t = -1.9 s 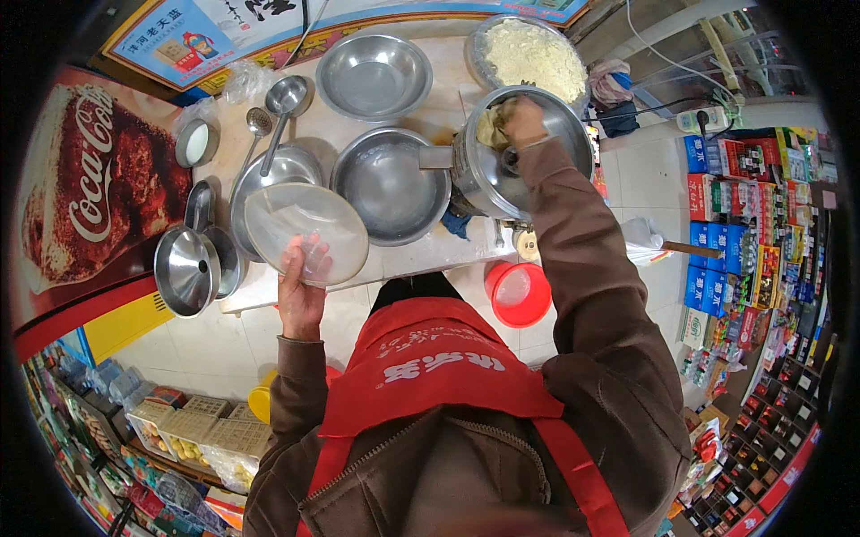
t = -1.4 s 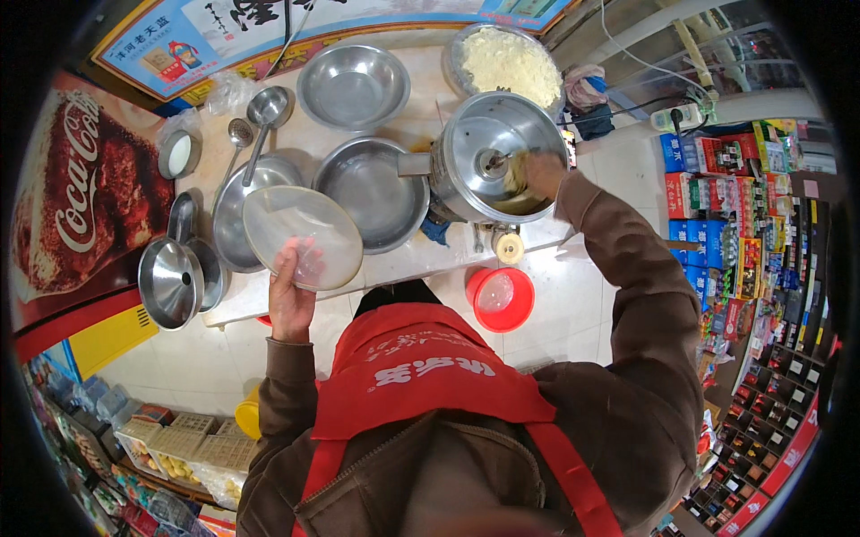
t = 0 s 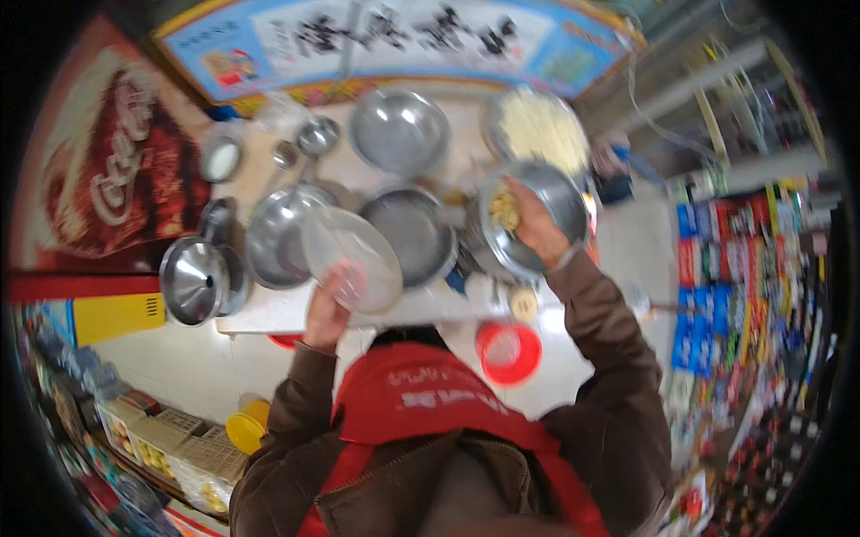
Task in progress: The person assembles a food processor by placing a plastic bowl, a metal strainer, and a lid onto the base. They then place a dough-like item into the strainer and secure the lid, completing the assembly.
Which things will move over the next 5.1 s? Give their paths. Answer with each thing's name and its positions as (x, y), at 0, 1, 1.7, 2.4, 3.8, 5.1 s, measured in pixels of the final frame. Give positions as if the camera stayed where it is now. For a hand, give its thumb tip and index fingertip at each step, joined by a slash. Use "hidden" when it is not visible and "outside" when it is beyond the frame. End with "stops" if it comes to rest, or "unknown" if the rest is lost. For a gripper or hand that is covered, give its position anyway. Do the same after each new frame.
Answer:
translucent mesh filter cone: (352, 259) (342, 275) (362, 271) (372, 269) (357, 272) (356, 274)
yellow cloth: (504, 208) (538, 245) (523, 203) (561, 195) (547, 178) (520, 197)
left hand: (337, 273)/(346, 263) (325, 284)/(332, 274) (345, 275)/(354, 267) (355, 272)/(362, 264) (341, 274)/(350, 266) (342, 278)/(349, 267)
right hand: (516, 186)/(504, 192) (534, 249)/(537, 245) (513, 183)/(500, 173) (535, 181)/(551, 158) (552, 156)/(546, 152) (527, 201)/(493, 193)

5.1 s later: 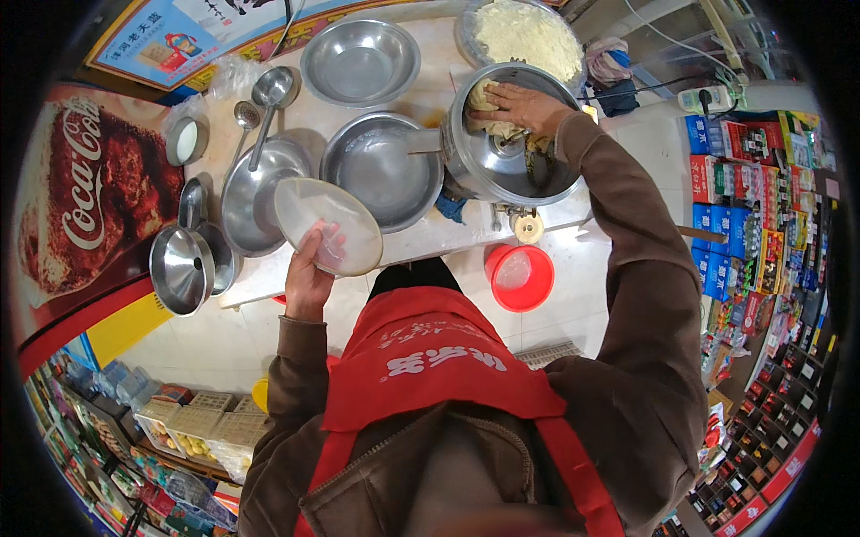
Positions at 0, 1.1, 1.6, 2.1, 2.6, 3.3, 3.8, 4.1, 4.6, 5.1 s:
translucent mesh filter cone: (329, 226) (309, 231) (298, 240) (298, 244) (368, 188) (374, 214) (399, 228) (405, 240) (446, 252) (448, 250)
yellow cloth: (494, 111) (513, 122) (397, 131) (389, 191) stops
shallow steel basin: (265, 196) (265, 196) (265, 196) (265, 196) (265, 196) (265, 196) (265, 196) (265, 196) (267, 195) (242, 181)
left hand: (313, 233)/(321, 220) (292, 238)/(301, 225) (286, 248)/(295, 235) (295, 252)/(302, 239) (389, 251)/(392, 223) (332, 239)/(330, 223) (365, 255)/(359, 233) (368, 259)/(368, 241) (278, 226)/(292, 225) (256, 227)/(258, 229)
right hand: (515, 115)/(473, 110) (535, 113)/(510, 106) (402, 143)/(392, 125) (428, 199)/(425, 197) (390, 218)/(380, 198) (419, 224)/(408, 211) (437, 231)/(431, 221) (443, 247)/(437, 239) (468, 253)/(461, 247) (469, 254)/(462, 247)

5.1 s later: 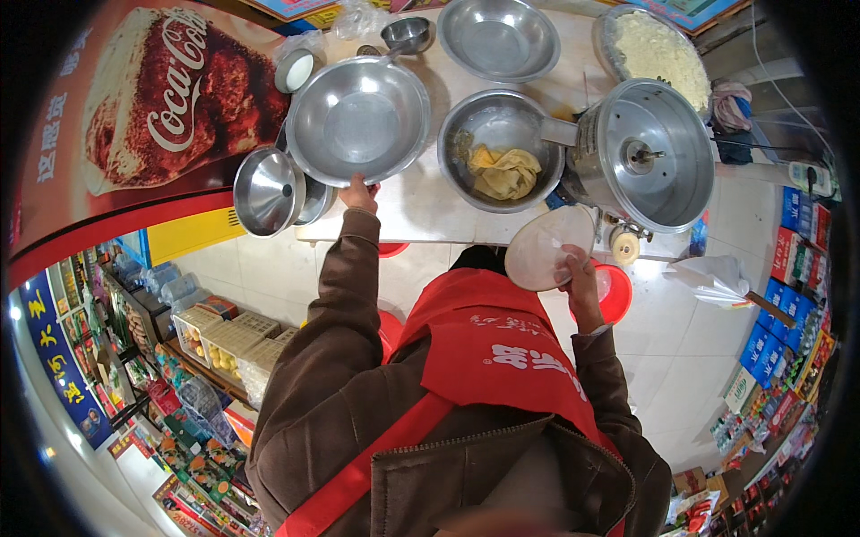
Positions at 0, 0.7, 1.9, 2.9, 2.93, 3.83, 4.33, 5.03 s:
translucent mesh filter cone: (550, 247) (559, 257) (584, 277) (603, 295) stops
shallow steel basin: (357, 121) (480, 45) (508, 38) stops
perforated metal strainer basket: hidden (385, 135) (420, 56) (668, 155) (668, 154) (667, 159) (664, 158) (656, 153)
left hand: (359, 170)/(360, 172) (460, 83)/(456, 82) (391, 117)/(395, 127) (656, 211)/(660, 216) (659, 212)/(664, 216) (621, 238)/(642, 217) (596, 226)/(629, 196) (572, 183)/(597, 127)
right hand: (570, 257)/(564, 248) (579, 265)/(573, 256) (598, 291)/(595, 281) (614, 319)/(613, 306) stops

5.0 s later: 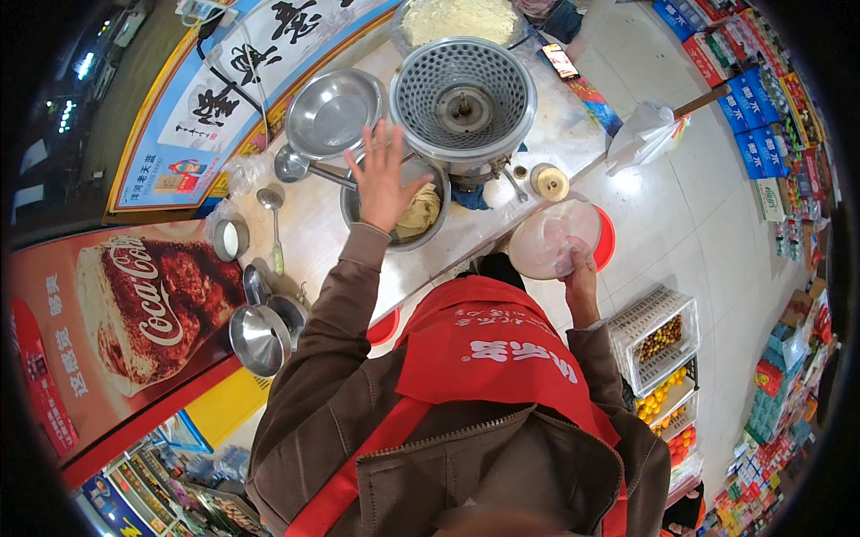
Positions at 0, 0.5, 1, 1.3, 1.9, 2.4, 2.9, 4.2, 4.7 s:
translucent mesh filter cone: (555, 239) (552, 238) (552, 240) (553, 243) (552, 245) (563, 219) (551, 178) stops
perforated metal strainer basket: (462, 99) (462, 99) (462, 99) (462, 99) (462, 101) (462, 102) (461, 102) (416, 103) (317, 243)
left hand: (430, 179)/(403, 128) (437, 186)/(401, 133) (441, 189)/(408, 135) (441, 188)/(408, 135) (462, 198)/(442, 148) (451, 206)/(454, 160) (450, 205)/(453, 164) (310, 101)/(319, 108) (347, 269)/(342, 256)
right hand: (574, 248)/(568, 238) (571, 247)/(565, 237) (572, 248)/(565, 238) (571, 252)/(564, 243) (573, 247)/(567, 238) (573, 216)/(569, 211) (561, 200)/(557, 198) (507, 45)/(512, 23) (322, 231)/(319, 222)

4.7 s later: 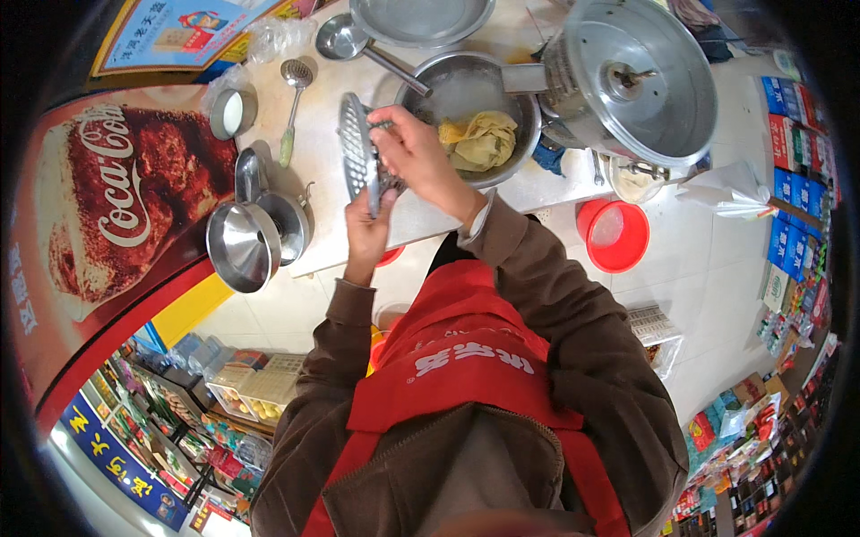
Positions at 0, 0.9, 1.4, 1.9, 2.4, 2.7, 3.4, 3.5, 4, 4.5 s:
yellow cloth: (480, 141) (494, 124) (466, 96) (446, 93) (464, 148) (481, 119) (481, 119) (482, 126) (488, 150) (490, 148)
perforated metal strainer basket: (365, 152) (435, 110) (441, 124) (436, 116) (425, 119) (419, 123) (433, 129) (431, 131) (432, 131) (389, 110)
left hand: (395, 197)/(390, 177) (423, 119)/(433, 120) (405, 133)/(420, 138) (402, 120)/(426, 122) (357, 134)/(394, 121) (350, 129)/(385, 125) (388, 120)/(408, 124) (388, 124)/(405, 127) (382, 122)/(402, 122) (308, 135)/(338, 118)
right hand: (382, 139)/(380, 125) (502, 136)/(492, 114) (457, 92)/(455, 84) (429, 108)/(430, 92) (456, 168)/(460, 152) (479, 115)/(480, 101) (478, 108)/(472, 100) (481, 115)/(477, 105) (498, 148)/(502, 138) (520, 178)/(514, 171)

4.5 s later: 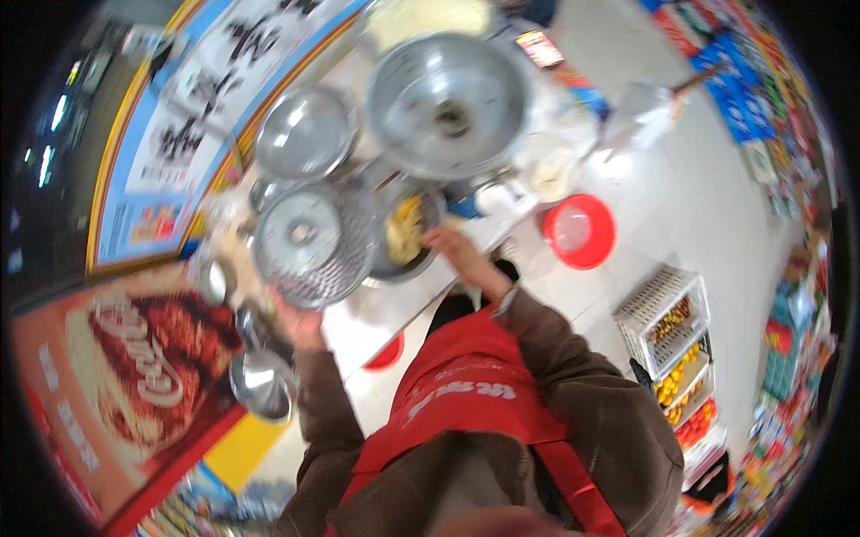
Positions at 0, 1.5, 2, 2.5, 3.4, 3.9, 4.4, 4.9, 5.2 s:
perforated metal strainer basket: (314, 243) (518, 61) (493, 66) (449, 52) (453, 101) stops
left hand: (265, 285)/(284, 264) (428, 135)/(461, 104) (391, 99)/(376, 77) (379, 74)/(366, 68) (428, 173)/(416, 144) (386, 144)/(384, 120) (408, 158)/(397, 121) (414, 164)/(397, 130) (394, 148)/(381, 117)
right hand: (431, 244)/(427, 240) (553, 114)/(551, 89) (549, 113)/(543, 92) (519, 61)/(509, 67) (572, 124)/(563, 110) (561, 155)/(549, 145) (554, 163)/(542, 152) (542, 167)/(529, 159) (544, 174)/(533, 165)

